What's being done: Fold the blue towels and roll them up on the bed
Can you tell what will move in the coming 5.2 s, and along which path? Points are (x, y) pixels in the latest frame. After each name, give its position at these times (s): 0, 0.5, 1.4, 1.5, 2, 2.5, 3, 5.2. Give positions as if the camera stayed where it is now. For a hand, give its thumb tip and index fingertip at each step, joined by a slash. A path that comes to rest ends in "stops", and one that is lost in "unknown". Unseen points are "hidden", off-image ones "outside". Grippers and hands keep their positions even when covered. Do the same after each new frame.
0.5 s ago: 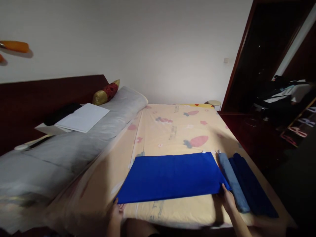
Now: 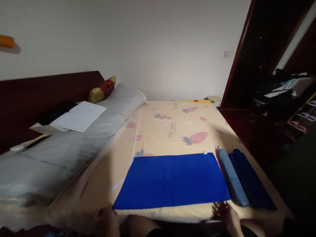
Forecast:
right hand: (222, 199)/(220, 205) (179, 188)/(178, 178) (182, 182)/(180, 173) (190, 176)/(189, 168) (184, 179)/(184, 170) (203, 161)/(206, 154) (200, 163)/(203, 157) unknown

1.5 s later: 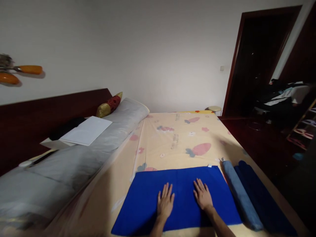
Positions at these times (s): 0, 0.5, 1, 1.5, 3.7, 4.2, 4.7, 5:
royal blue towel: (178, 197) (178, 197) (178, 197) (178, 197) (178, 197) (178, 197) (178, 190) (179, 189)
left hand: (172, 196)/(171, 186) (172, 192)/(172, 182) (144, 180)/(141, 174) (153, 180)/(151, 174) (184, 187)/(183, 177) (178, 175)/(178, 170) (181, 172)/(178, 167) (178, 172)/(177, 170)
right hand: (195, 192)/(194, 182) (189, 195)/(189, 185) (208, 174)/(210, 167) (205, 177)/(208, 170) unknown

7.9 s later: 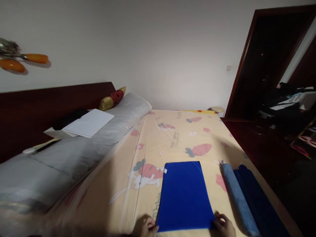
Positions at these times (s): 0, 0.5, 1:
left hand: (157, 227)/(153, 227) (182, 211)/(184, 197) (177, 213)/(178, 199)
right hand: (215, 220)/(216, 220) (186, 213)/(184, 200) (196, 211)/(194, 201)

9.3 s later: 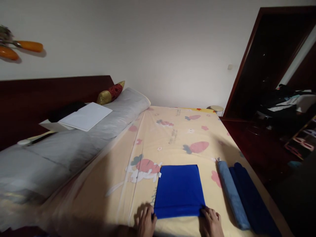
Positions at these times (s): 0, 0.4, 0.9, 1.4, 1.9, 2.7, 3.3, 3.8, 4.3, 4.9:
left hand: (151, 215)/(155, 209) (159, 218)/(165, 208) (159, 208)/(163, 199) (161, 211)/(163, 199) (180, 212)/(184, 199) (161, 191)/(162, 180) (158, 213)/(164, 201) (168, 210)/(172, 197) (164, 204)/(167, 192) (168, 198)/(169, 187)
right hand: (205, 225)/(201, 210) (201, 213)/(199, 206) (202, 206)/(199, 197) (199, 212)/(198, 199) (186, 212)/(184, 199) (195, 189)/(195, 180) (201, 208)/(198, 200) (196, 205)/(191, 195) (192, 198)/(191, 189) (189, 193)/(188, 183)

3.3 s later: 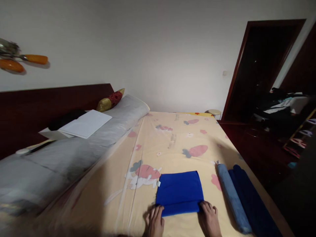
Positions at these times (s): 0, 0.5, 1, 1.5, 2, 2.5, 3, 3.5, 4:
royal blue towel: (180, 194) (180, 200) (180, 201) (180, 200) (180, 200) (180, 199) (180, 197) (180, 197) (181, 203)
left hand: (159, 219)/(164, 206) (168, 215)/(172, 202) (164, 209)/(167, 197) (169, 204)/(169, 192) (164, 193)/(164, 183) unknown
right hand: (202, 213)/(198, 204) (197, 210)/(191, 200) (193, 202)/(191, 193) (189, 197)/(188, 187) (194, 191)/(195, 182) (199, 216)/(195, 204) (191, 206)/(188, 193) (199, 210)/(198, 196) (202, 205)/(199, 200)

